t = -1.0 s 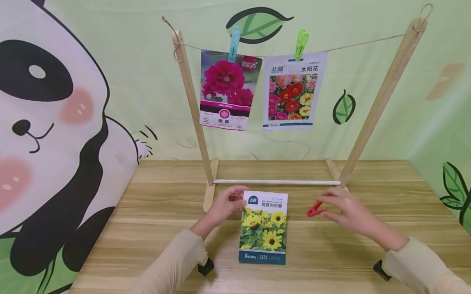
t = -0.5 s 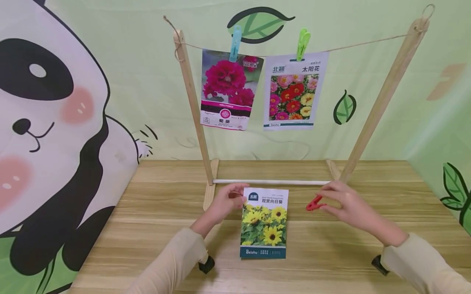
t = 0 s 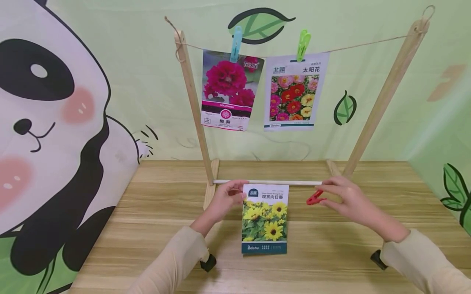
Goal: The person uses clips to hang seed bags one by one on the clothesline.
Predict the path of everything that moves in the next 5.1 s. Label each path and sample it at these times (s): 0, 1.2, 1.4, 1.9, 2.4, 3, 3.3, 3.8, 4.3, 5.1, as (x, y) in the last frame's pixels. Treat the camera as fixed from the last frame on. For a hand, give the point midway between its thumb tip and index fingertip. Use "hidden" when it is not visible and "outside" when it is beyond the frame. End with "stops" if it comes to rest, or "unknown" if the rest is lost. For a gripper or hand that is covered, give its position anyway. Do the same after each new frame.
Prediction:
sunflower seed packet: (265, 219) (268, 207) (269, 205) (271, 201) (274, 196) (280, 189) (283, 185) (285, 179) (288, 174) (295, 165)
red clothespin: (315, 198) (317, 185) (318, 182) (321, 174) (324, 168) (328, 158) (332, 152) (334, 145) (336, 135) (339, 123)
left hand: (244, 185) (245, 176) (245, 173) (247, 169) (250, 165) (254, 158) (256, 155) (258, 150) (261, 145) (267, 137)
right hand: (308, 192) (309, 180) (310, 177) (313, 171) (317, 165) (322, 156) (323, 150) (328, 142) (330, 134) (332, 123)

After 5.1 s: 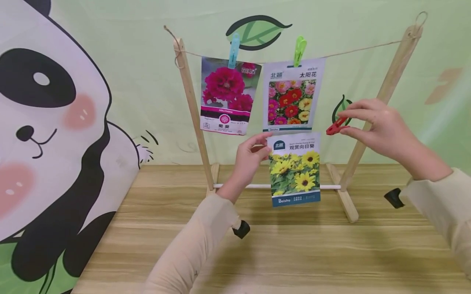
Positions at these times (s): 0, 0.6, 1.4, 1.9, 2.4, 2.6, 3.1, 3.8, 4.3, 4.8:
sunflower seed packet: (294, 169) (303, 162) (310, 150) (314, 145) (317, 140) (318, 138) (322, 133) (329, 128) (333, 126) (340, 121)
red clothespin: (336, 127) (342, 114) (344, 97) (346, 91) (349, 82) (351, 79) (355, 72) (359, 64) (365, 61) (374, 54)
left hand: (266, 141) (273, 132) (279, 121) (282, 118) (285, 112) (287, 111) (291, 106) (297, 102) (301, 100) (308, 95)
right hand: (330, 127) (335, 113) (338, 97) (340, 89) (342, 80) (344, 77) (347, 70) (351, 63) (356, 61) (363, 56)

